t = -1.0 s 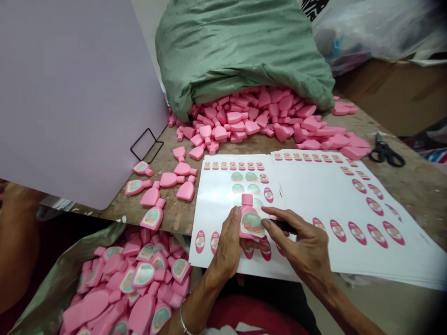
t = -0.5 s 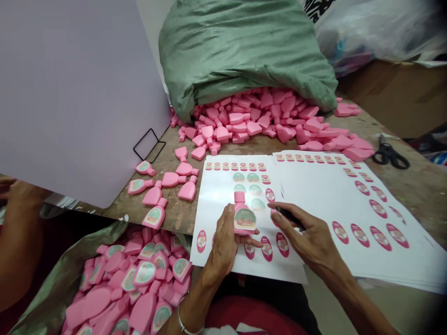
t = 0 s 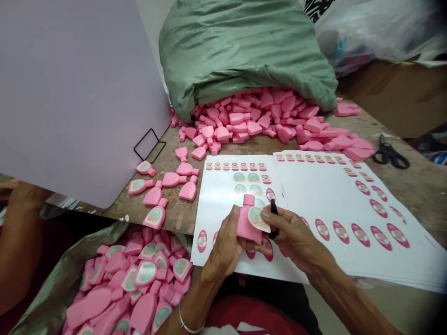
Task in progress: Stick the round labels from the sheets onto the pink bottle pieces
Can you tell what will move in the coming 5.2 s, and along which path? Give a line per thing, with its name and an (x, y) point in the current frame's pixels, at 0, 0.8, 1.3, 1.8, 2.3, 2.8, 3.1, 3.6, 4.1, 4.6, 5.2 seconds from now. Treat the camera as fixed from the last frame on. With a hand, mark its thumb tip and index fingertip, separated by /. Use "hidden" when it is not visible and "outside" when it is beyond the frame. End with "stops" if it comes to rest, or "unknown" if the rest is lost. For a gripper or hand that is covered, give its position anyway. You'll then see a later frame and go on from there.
pink bottle piece: hidden (251, 221) (249, 218) (246, 215) (245, 226) (172, 203) stops
pink bottle piece: hidden hidden hidden hidden hidden hidden (214, 185) (229, 213) (231, 217) (230, 216) (227, 215)
round green label: (258, 219) (253, 223) (251, 220) (249, 218) (246, 228) hidden hidden hidden hidden hidden hidden
round green label: hidden hidden hidden hidden hidden (244, 223) (244, 223) (244, 223) (244, 223) (244, 223) (250, 210)
small black picking tool: (274, 218) (276, 221) (276, 220) (267, 219) (263, 206) (215, 149) (234, 171) (259, 206) (260, 218) (256, 218) (274, 211)
right hand: (262, 213)/(262, 222) (259, 218)/(264, 225) (258, 218)/(262, 225) (260, 220)/(261, 216) (242, 210)/(245, 195) (213, 149)/(221, 151) (227, 174)/(237, 178) (254, 206)/(254, 207) (254, 215)/(255, 218) (251, 217)/(255, 217) (255, 210)/(263, 214)

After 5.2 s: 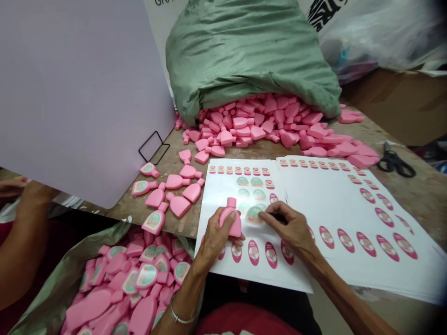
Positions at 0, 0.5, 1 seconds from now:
round green label: (254, 215) (240, 222) (239, 225)
small black picking tool: (279, 217) (267, 222) (266, 225)
left hand: (235, 210)/(239, 213) (220, 205)/(244, 207) (220, 204)/(243, 209)
right hand: (260, 215)/(267, 220) (247, 220)/(246, 216) (245, 222)/(246, 217)

